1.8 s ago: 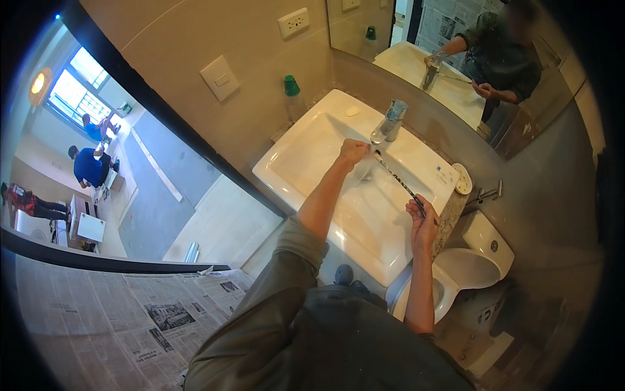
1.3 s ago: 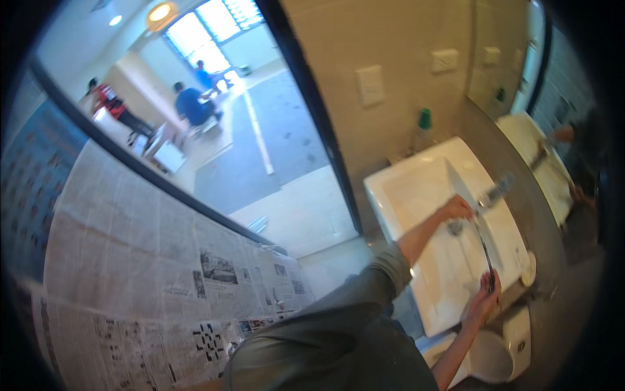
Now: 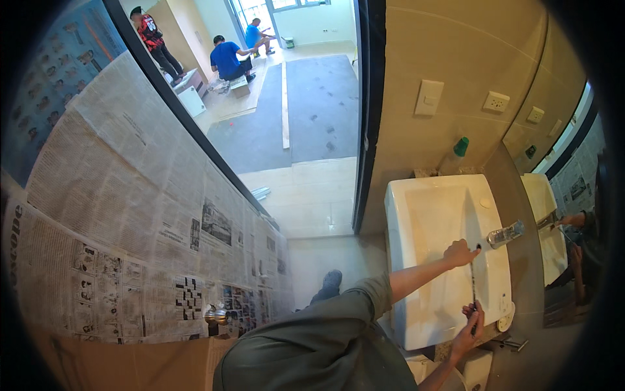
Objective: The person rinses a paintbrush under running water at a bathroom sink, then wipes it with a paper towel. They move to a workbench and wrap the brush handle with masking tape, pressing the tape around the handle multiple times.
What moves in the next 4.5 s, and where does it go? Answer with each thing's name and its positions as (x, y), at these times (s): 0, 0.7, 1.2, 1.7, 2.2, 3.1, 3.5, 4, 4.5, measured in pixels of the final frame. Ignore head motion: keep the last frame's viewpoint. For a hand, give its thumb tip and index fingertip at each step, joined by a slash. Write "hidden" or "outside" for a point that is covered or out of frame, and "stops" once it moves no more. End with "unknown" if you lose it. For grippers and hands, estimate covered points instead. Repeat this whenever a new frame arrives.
thin paint-speckled paintbrush: (474, 291) (462, 292) (460, 298) (463, 300) (473, 283) (468, 277) (467, 283) stops
strip of cream masking tape: hidden hidden (462, 263) (467, 266) (480, 250) (478, 246) hidden hidden hidden
left hand: (476, 251)/(464, 254) (463, 244)/(459, 250) (463, 255)/(459, 256) (466, 254)/(462, 257) (515, 226)/(494, 237) (525, 213)/(506, 235) (508, 220)/(495, 236) (463, 261)/(459, 264) (468, 248)/(463, 247)
right hand: (477, 312)/(476, 302) (463, 315)/(464, 305) (460, 323)/(461, 313) (461, 324)/(463, 313) (469, 308)/(471, 298) (462, 300)/(465, 291) (461, 302)/(465, 293) (456, 303)/(461, 295) (456, 305)/(460, 297)

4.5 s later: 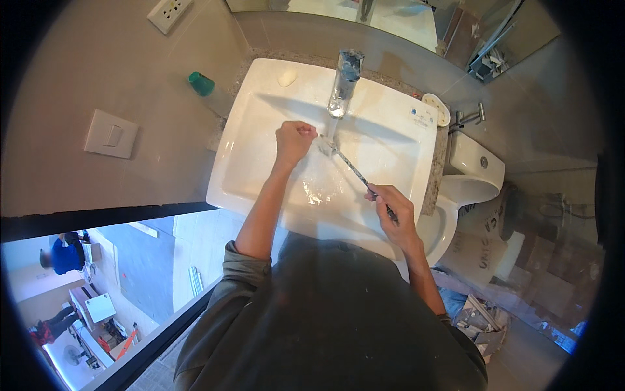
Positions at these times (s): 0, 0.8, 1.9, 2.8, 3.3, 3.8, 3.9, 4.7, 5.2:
thin paint-speckled paintbrush: (359, 176) (370, 189) (391, 193) (250, 281) (188, 306) (185, 303) (185, 302) (179, 298) (182, 312)
chrome faucet lever: (351, 64) (351, 64) (320, 62) (336, 70) stops
strip of cream masking tape: hidden (342, 166) (352, 159) (195, 279) (160, 295) (157, 293) (157, 292) (152, 276) (170, 281)
left hand: (318, 128)/(314, 131) (317, 134)/(314, 137) (325, 61)/(311, 72) (209, 276)/(209, 270) (185, 308)/(187, 299) (186, 307)/(187, 298) (186, 305)/(186, 295) (183, 298)/(175, 294) (180, 301)/(175, 296)
right hand: (378, 199)/(372, 187) (384, 203)/(377, 193) (416, 217)/(411, 204) (299, 289)/(283, 281) (198, 299)/(186, 297) (161, 302)/(153, 298) (160, 301)/(152, 297) (158, 281)/(143, 284) (179, 276)/(174, 272)

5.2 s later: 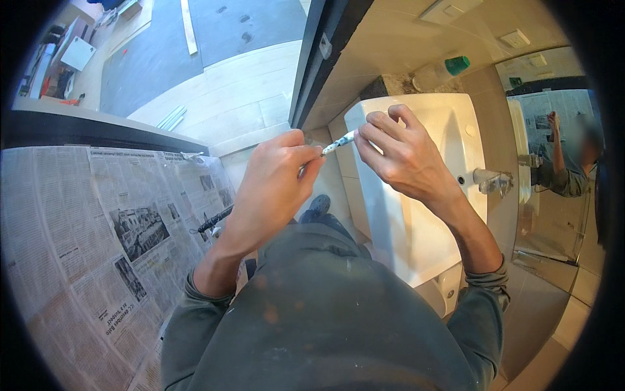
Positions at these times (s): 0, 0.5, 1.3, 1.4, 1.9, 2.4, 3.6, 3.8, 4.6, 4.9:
thin paint-speckled paintbrush: (298, 169) (299, 167) (397, 177) (405, 183) (426, 202) (429, 211) (428, 214) (428, 210) (418, 199) (417, 201)
strip of cream masking tape: (349, 138) (361, 147) (434, 176) (439, 183) (457, 204) (456, 215) (463, 214) (464, 210) (452, 197) (445, 193)
left hand: (321, 160)/(321, 149) (322, 163)/(328, 155) (385, 180)/(399, 175) (394, 185)/(410, 181) (418, 204)/(435, 203) (428, 218)/(444, 209) (424, 214)/(450, 213) (426, 210)/(451, 211) (432, 199)/(434, 192) (433, 192)/(429, 199)
right hand: (371, 150)/(374, 144) (377, 153)/(375, 138) (432, 190)/(442, 168) (439, 197)/(448, 177) (457, 213)/(465, 197) (455, 225)/(464, 209) (460, 222)/(475, 214) (463, 218)/(474, 212) (447, 209)/(457, 203) (443, 204)/(451, 198)

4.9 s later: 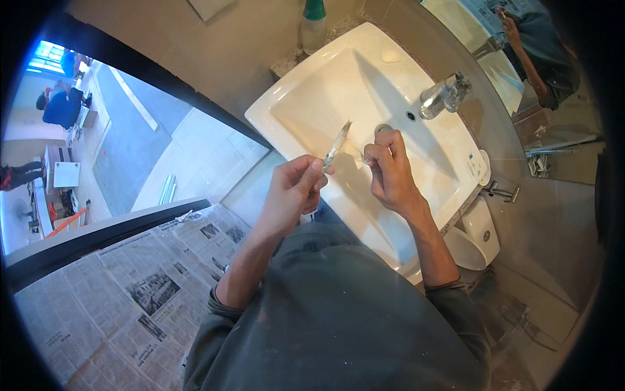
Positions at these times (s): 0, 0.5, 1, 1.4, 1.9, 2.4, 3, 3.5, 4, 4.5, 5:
thin paint-speckled paintbrush: (311, 184) (301, 180) (291, 183) (299, 168) (273, 171) (244, 189) (299, 178) (375, 169) (372, 167) (363, 141) (360, 138)
strip of cream masking tape: (352, 153) (350, 151) (348, 148) (349, 153) (398, 146) (346, 31) hidden hidden hidden hidden hidden
left hand: (323, 164)/(331, 171) (313, 150)/(319, 162) (302, 142)/(314, 152) (312, 146)/(312, 156) (271, 128)/(287, 133) (237, 154)/(254, 147) (310, 143)/(318, 131) (397, 132)/(398, 128) (403, 128)/(402, 128) (397, 138)/(390, 134) (392, 133)/(386, 126)
right hand: (369, 163)/(364, 154) (372, 160)/(366, 151) (382, 162)/(376, 155) (392, 165)/(386, 157) (413, 162)/(411, 153) (355, 34)/(352, 28) (402, 80)/(402, 44) (441, 101)/(427, 79) (421, 129)/(421, 127) (399, 129)/(396, 128) (401, 124)/(399, 122)

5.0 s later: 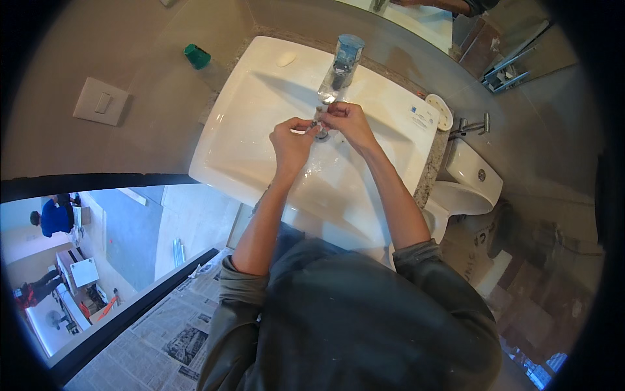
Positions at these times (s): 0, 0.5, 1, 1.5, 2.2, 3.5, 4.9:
thin paint-speckled paintbrush: (290, 149) (272, 170) (277, 160) (276, 160) (279, 152) (269, 169) (298, 172)
left hand: (317, 129)/(310, 125) (318, 127)/(311, 124) (320, 128)/(313, 124) (319, 131)/(313, 125) (314, 127)/(310, 118) (300, 136)/(297, 126) (301, 169)/(302, 175)
right hand: (321, 116)/(321, 114) (324, 118)/(322, 112) (323, 117)/(320, 115) (323, 119)/(321, 116) (330, 110)/(328, 106) (356, 97)/(354, 85) (311, 144)/(302, 149)

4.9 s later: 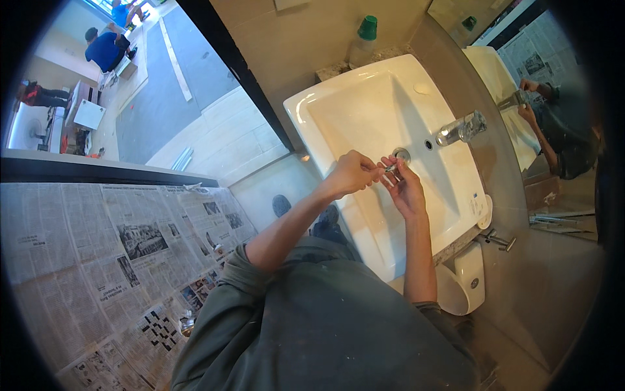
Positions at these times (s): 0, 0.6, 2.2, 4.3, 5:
thin paint-speckled paintbrush: (376, 173) (352, 167) (321, 175) (157, 88) hidden
left hand: (382, 172)/(376, 177) (360, 168)/(354, 171) (349, 172)/(347, 167) (145, 95)/(150, 93) (110, 115)/(116, 115)
right hand: (401, 161)/(389, 159) (409, 175)/(409, 166) (422, 164)/(415, 159) (203, 47)/(205, 50) outside/(214, 0)

